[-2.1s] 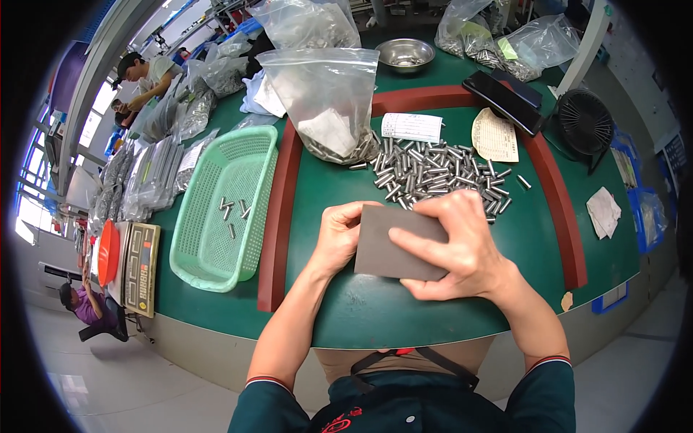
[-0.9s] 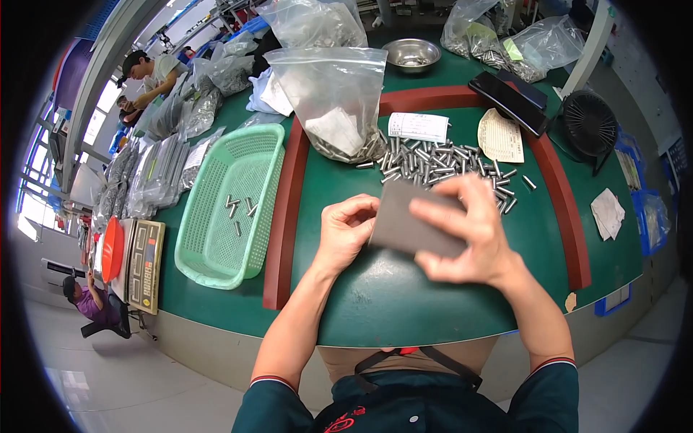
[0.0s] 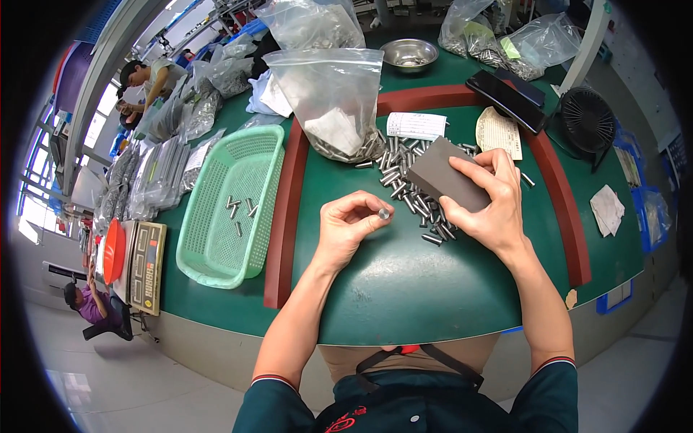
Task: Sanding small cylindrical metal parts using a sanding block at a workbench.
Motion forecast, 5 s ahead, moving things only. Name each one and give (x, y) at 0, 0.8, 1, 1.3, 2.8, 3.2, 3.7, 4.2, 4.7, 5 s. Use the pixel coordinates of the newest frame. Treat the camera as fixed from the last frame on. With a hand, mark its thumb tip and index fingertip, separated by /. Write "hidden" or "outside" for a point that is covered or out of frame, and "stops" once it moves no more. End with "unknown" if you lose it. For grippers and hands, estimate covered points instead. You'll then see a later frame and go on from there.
gray sanding block: (450, 178) (456, 177) (455, 178) (455, 175) (472, 155) (420, 212) (441, 174) (479, 151) (487, 151) (485, 149)
small metal cylinder: (384, 213) (372, 205) (373, 205) (370, 203) (397, 222) (393, 221) (389, 221) (385, 202) (316, 181) (339, 182)
left hand: (385, 219)/(381, 212) (376, 211)/(368, 205) (375, 211)/(367, 203) (374, 210)/(364, 202) (394, 228)/(393, 225) (390, 227)/(393, 219) (386, 223)/(389, 219) (376, 208)/(385, 202) (306, 182)/(318, 172) (326, 183)/(345, 175)
right hand: (450, 202)/(455, 162) (445, 204)/(453, 166) (447, 202)/(456, 164) (447, 200)/(457, 163) (460, 186)/(476, 141) (421, 247)/(422, 199) (436, 212)/(442, 168) (468, 179)/(485, 137) (477, 177)/(493, 135) (483, 172)/(492, 134)

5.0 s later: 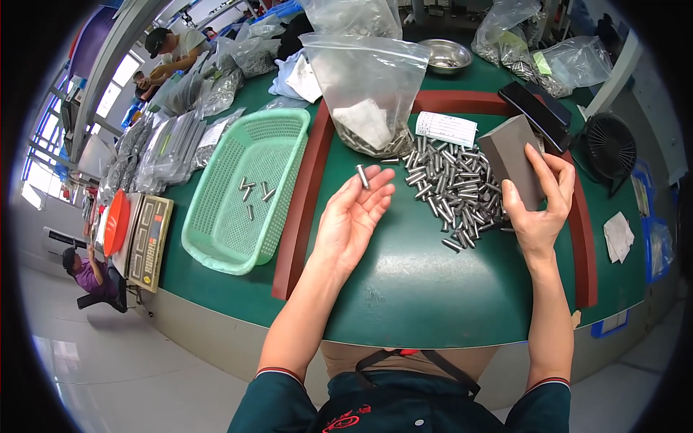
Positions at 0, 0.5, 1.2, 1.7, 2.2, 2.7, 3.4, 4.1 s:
gray sanding block: (515, 162) (515, 163) (511, 161) (507, 163) (505, 160) (512, 164) (430, 235) (419, 244)
small metal cylinder: (363, 176) (374, 180) (358, 170) (243, 191) stops
small metal cylinder: hidden hidden hidden (422, 191) (417, 184) (388, 197) hidden hidden
left hand: (350, 176)/(370, 169) (363, 180)/(383, 175) (348, 176)/(360, 165) (396, 193)/(392, 185) (407, 194)/(405, 187) (376, 205)/(379, 193) (393, 202)/(401, 195) (401, 207)/(410, 201)
right hand: (510, 185)/(524, 148) (502, 188)/(522, 149) (499, 189)/(520, 150) (494, 188)/(516, 150) (492, 187)/(516, 148) (494, 190)/(517, 150) (425, 272)/(425, 225) (422, 276)/(416, 236)

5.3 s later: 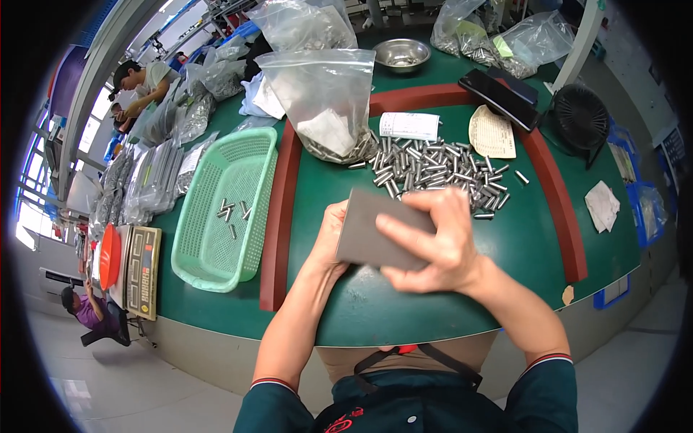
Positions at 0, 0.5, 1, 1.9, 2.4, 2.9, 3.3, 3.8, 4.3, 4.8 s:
gray sanding block: (386, 231) (397, 216) (425, 163) (404, 206) (421, 173) (381, 232) (406, 181) (429, 167) (386, 234) (427, 180)
left hand: (370, 214)/(379, 204) (368, 200)/(378, 202) (367, 216)/(374, 212) (372, 211)/(384, 206) (363, 213)/(373, 214) (357, 204)/(372, 199) (369, 231)/(382, 231) (378, 219)/(377, 231) (368, 219)/(374, 201) (360, 212)/(365, 205)
right hand: (392, 263)/(381, 219) (402, 250)/(396, 205) (417, 193)/(428, 149) (402, 246)/(404, 199) (415, 209)/(423, 160) (387, 271)/(380, 218) (406, 213)/(410, 161) (420, 198)/(432, 155) (392, 267)/(379, 223) (425, 212)/(428, 164)

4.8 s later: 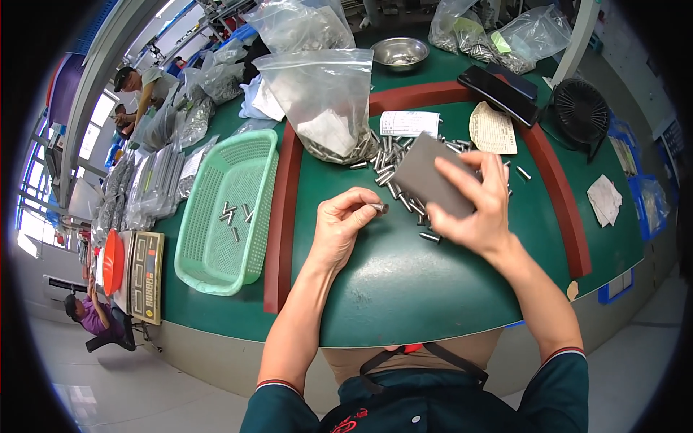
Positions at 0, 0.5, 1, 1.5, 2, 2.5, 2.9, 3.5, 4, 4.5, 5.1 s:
gray sanding block: (437, 178) (409, 198) (435, 179) (407, 191) (437, 166) (444, 164) (440, 165) (421, 190) (429, 178) (458, 157) (463, 156)
small metal cylinder: (378, 207) (370, 202) (363, 197) (373, 204) (383, 211) (375, 203) (374, 203) (376, 206) (378, 210) (381, 203) (374, 197)
left hand: (370, 209)/(374, 202) (362, 208)/(362, 198) (354, 204)/(356, 193) (365, 205)/(372, 196) (373, 215)/(381, 206) (368, 203)/(370, 207) (364, 203)/(369, 209) (374, 212)/(387, 219) (368, 208)/(378, 207) (381, 213)/(379, 196) (372, 199)/(375, 191)
right hand: (435, 210)/(439, 161) (409, 233)/(410, 185) (428, 211)/(439, 164) (403, 225)/(407, 178) (430, 193)/(440, 151) (436, 192)/(449, 149) (434, 195)/(445, 151) (418, 227)/(423, 179) (423, 209)/(430, 165) (449, 188)/(461, 142) (453, 185)/(466, 141)

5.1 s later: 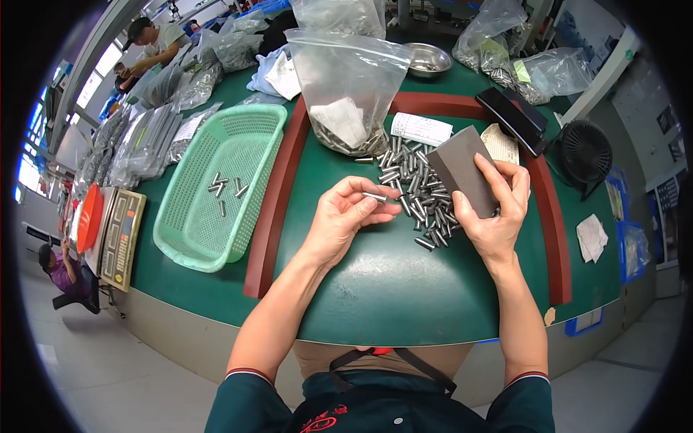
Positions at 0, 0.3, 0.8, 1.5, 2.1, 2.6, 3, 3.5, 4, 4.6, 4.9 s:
gray sanding block: (468, 173) (468, 175) (469, 174) (469, 173) (469, 174) (464, 176) (438, 190) (429, 196) (445, 184) (436, 188) (451, 177)
small metal cylinder: (375, 197) (371, 193) (376, 193) (374, 200) (375, 198) (378, 198) (383, 201) (386, 206) (391, 204) (391, 207) (399, 215)
left hand: (373, 199)/(376, 191) (367, 194)/(374, 180) (382, 209)/(384, 178) (380, 214)/(378, 182) (383, 213)/(380, 185) (389, 214)/(378, 188) (392, 219)/(386, 189) (395, 222)/(388, 199) (395, 219)/(396, 202) (394, 221)/(392, 208) (400, 226)/(402, 212)
right hand: (452, 199)/(474, 159) (456, 201)/(473, 161) (460, 199)/(476, 160) (462, 198)/(476, 158) (461, 198)/(476, 159) (455, 202)/(469, 162) (434, 222)/(440, 178) (426, 231)/(428, 185) (437, 217)/(448, 171) (425, 221)/(435, 176) (437, 204)/(455, 164)

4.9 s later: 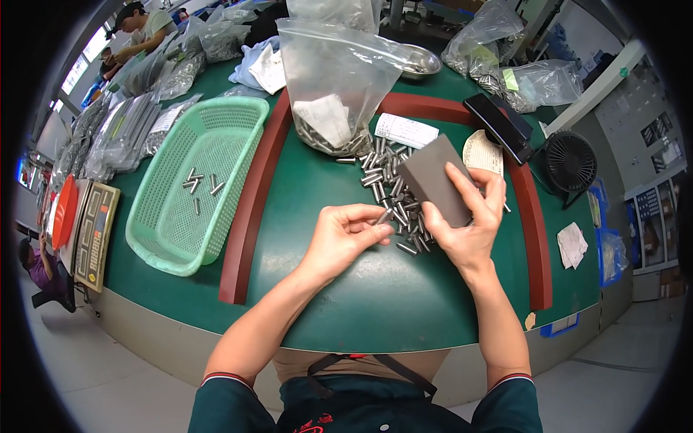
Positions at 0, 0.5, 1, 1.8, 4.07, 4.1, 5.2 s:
gray sanding block: (440, 181) (440, 183) (431, 189) (416, 193) (421, 201) (416, 203) (458, 175)
small metal cylinder: (383, 218) (374, 200) (376, 199) (388, 221) (373, 209) stops
left hand: (385, 229)/(387, 214) (369, 213)/(379, 198) (370, 211)/(377, 195) (384, 228)/(391, 216) (370, 216)/(372, 198) (371, 218)/(373, 200) (361, 213)/(381, 203)
right hand: (424, 208)/(445, 168) (427, 212)/(446, 170) (419, 221)/(435, 174) (403, 227)/(415, 181) (414, 227)/(427, 182) (408, 233)/(419, 188) (440, 201)/(463, 162)

